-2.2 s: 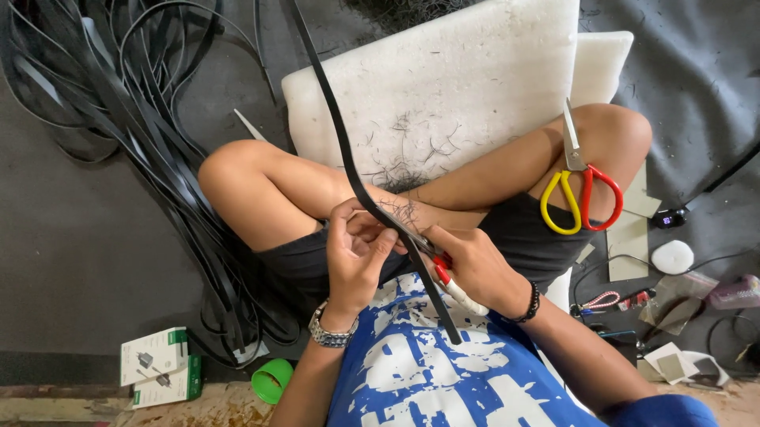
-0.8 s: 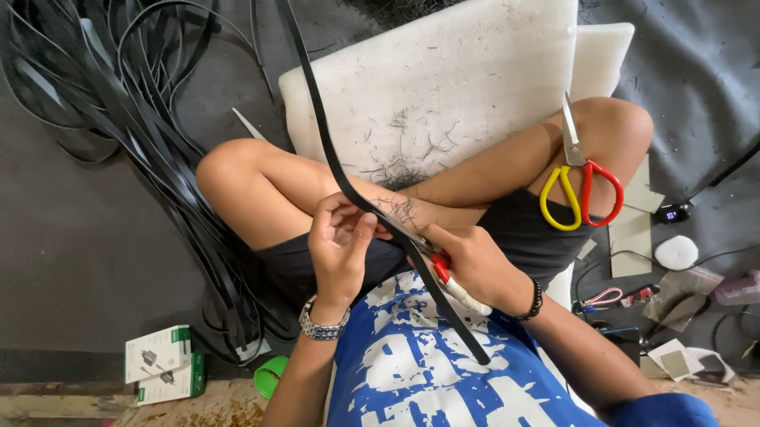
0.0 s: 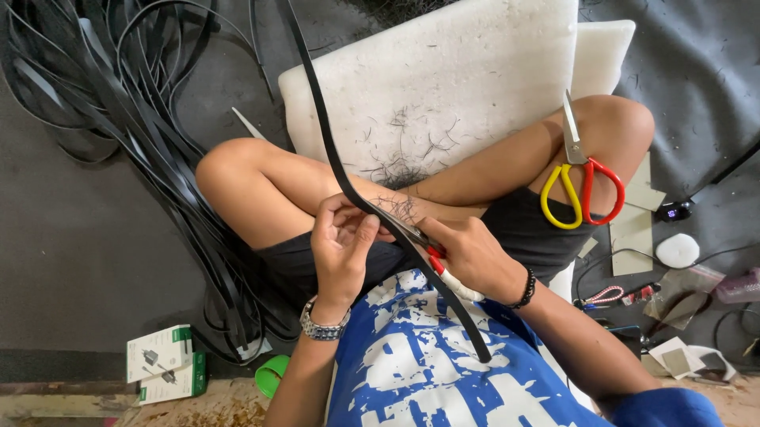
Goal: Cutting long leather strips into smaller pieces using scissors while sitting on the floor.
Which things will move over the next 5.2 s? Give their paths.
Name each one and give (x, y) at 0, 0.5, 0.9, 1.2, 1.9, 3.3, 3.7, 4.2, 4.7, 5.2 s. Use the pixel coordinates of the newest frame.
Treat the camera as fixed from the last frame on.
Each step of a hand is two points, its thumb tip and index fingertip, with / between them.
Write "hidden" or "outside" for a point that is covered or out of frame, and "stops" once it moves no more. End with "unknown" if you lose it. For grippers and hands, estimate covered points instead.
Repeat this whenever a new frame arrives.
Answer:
long black leather strip: (338, 172) (360, 170) (339, 177) (350, 181) (359, 185) (346, 188) (355, 187) (354, 189) (357, 190) (374, 189)
scissors with red and white wrapped handles: (433, 259) (464, 249) (484, 256) (455, 268) (447, 264) (442, 266) (440, 261) (441, 263) (441, 260) (447, 261)
left hand: (374, 216)/(362, 198) (377, 202)/(376, 191) (363, 199)/(359, 186) (381, 209)/(377, 200) (389, 220)/(388, 213) (365, 214)/(369, 206) (377, 219)/(382, 212) (378, 222)/(382, 212) (383, 225)/(387, 215) (381, 219)/(384, 209)
right hand: (425, 249)/(424, 240) (427, 240)/(440, 247) (456, 261)/(466, 267) (435, 264)/(451, 263) (428, 253)/(436, 248) (427, 261)/(436, 256) (424, 255)/(433, 252) (426, 258)/(433, 252) (427, 257)/(431, 251) (419, 255)/(427, 264)

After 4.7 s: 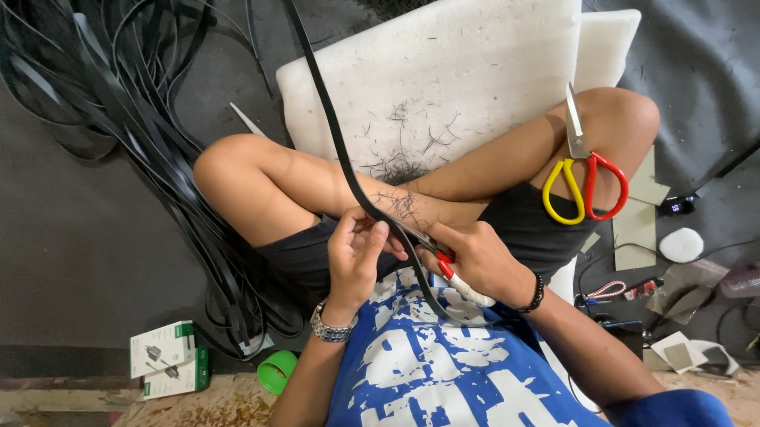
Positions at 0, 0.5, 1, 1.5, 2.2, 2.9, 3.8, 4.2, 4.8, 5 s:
long black leather strip: (356, 189) (374, 188) (368, 190) (350, 192) (346, 196) (361, 200) (369, 206) (370, 205) (384, 206) (374, 208)
scissors with red and white wrapped handles: (442, 259) (447, 261) (455, 277) (450, 258) (445, 260) (445, 257) (444, 259) (443, 259) (450, 261) (449, 267)
left hand: (382, 224)/(387, 214) (381, 218)/(384, 207) (373, 210)/(376, 203) (373, 212)/(365, 203) (374, 219)/(368, 207) (386, 227)/(381, 214) (395, 232)/(390, 223) (397, 231)/(393, 223) (380, 210)/(383, 203) (359, 196)/(364, 189)
right hand: (428, 256)/(432, 250) (418, 255)/(427, 263) (427, 275)/(445, 280) (433, 250)/(450, 250) (430, 251)/(441, 249) (429, 252)/(445, 250) (427, 257)/(439, 252) (427, 254)/(443, 255) (421, 259)/(428, 263) (422, 265)/(430, 270)

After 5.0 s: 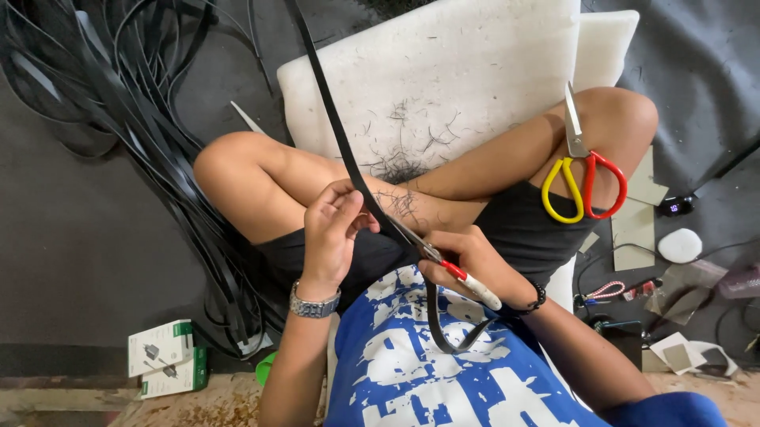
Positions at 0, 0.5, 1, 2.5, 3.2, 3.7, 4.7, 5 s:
scissors with red and white wrapped handles: (448, 266) (456, 265) (441, 258) (449, 253) (439, 257) (440, 256) (450, 248) (452, 258)
left hand: (358, 194)/(362, 188) (346, 196)/(342, 186) (374, 212)/(373, 206) (382, 211)/(386, 208) (372, 210)/(372, 205) (384, 217)/(385, 213) (366, 200)/(355, 183) (370, 201)/(358, 185)
right hand: (420, 263)/(428, 269) (429, 261)/(452, 259) (425, 254)/(430, 242) (418, 251)/(430, 252) (427, 249)/(435, 242) (436, 247)/(433, 245) (424, 250)/(432, 246) (424, 261)/(436, 250)

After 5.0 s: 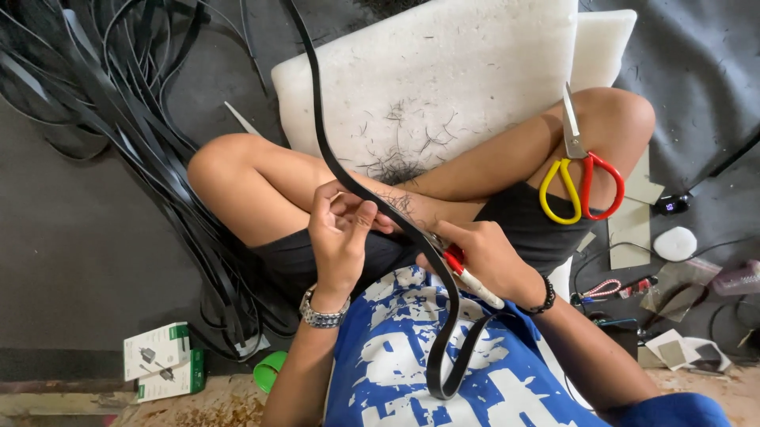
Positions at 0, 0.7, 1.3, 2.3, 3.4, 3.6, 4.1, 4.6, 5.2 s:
scissors with red and white wrapped handles: (451, 260) (442, 256) (441, 255) (453, 257) (439, 256) (439, 256) (438, 255) (465, 250) (456, 265)
left hand: (370, 202)/(357, 185) (376, 208)/(365, 191) (383, 215)/(372, 196) (363, 201)/(363, 190) (373, 210)/(374, 201) (374, 211)/(375, 202) (382, 218)/(383, 210) (381, 215)/(382, 209) (361, 201)/(361, 195)
right hand: (423, 263)/(435, 252) (437, 250)/(434, 244) (436, 248)/(428, 238) (420, 251)/(434, 260) (424, 247)/(425, 239) (427, 247)/(425, 241) (426, 248)/(427, 243) (431, 247)/(445, 262) (430, 262)/(446, 262)

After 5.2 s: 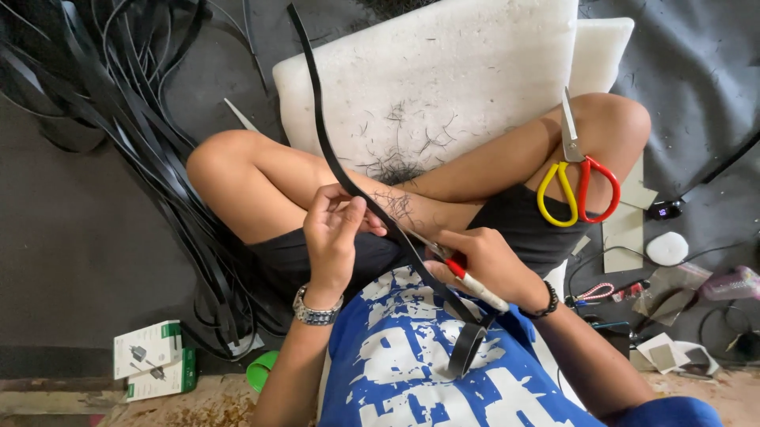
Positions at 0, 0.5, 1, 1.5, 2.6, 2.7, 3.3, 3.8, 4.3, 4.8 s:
long black leather strip: (387, 222) (394, 220) (395, 224) (395, 224) (401, 222) (401, 222) (396, 224) (390, 226) (404, 224) (400, 223)
scissors with red and white wrapped handles: (454, 266) (441, 258) (446, 256) (469, 242) (445, 257) (443, 257) (443, 255) (459, 239) (442, 256) (439, 258)
left hand: (360, 201)/(360, 195) (381, 214)/(383, 207) (377, 214)/(379, 208) (358, 196)/(359, 186) (383, 211)/(386, 204) (384, 212)/(386, 207) (383, 215)/(384, 209) (361, 199)/(363, 194) (382, 208)/(385, 204) (379, 210)/(382, 206)
right hand: (428, 262)/(443, 263) (424, 252)/(429, 246) (424, 247)/(438, 252) (437, 237)/(447, 261) (426, 250)/(427, 246) (424, 248)/(427, 243) (422, 246)/(434, 247) (425, 228)/(445, 263) (425, 249)/(434, 243) (424, 248)/(430, 246)

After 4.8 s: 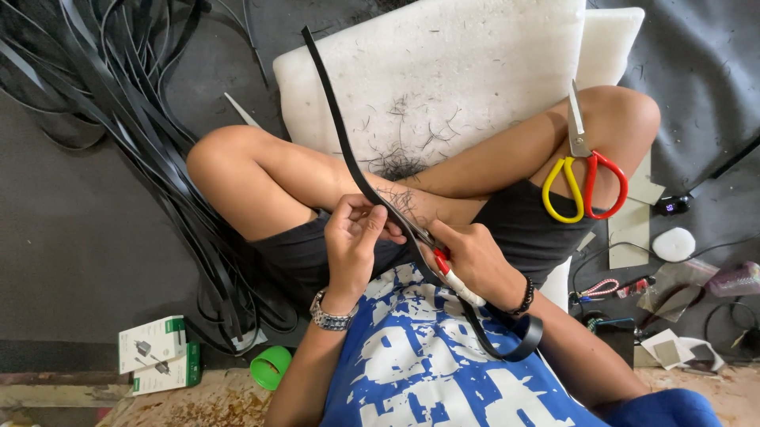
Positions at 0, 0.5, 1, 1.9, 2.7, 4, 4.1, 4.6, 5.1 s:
scissors with red and white wrapped handles: (439, 257) (454, 256) (458, 257) (443, 253) (443, 254) (442, 250) stops
left hand: (379, 209)/(381, 205) (379, 206)/(382, 201) (353, 192)/(352, 181) (375, 207)/(375, 196) (380, 215)/(380, 204) (373, 204)/(358, 182) (380, 208)/(361, 183) (385, 216)/(364, 188) (391, 220)/(372, 193)

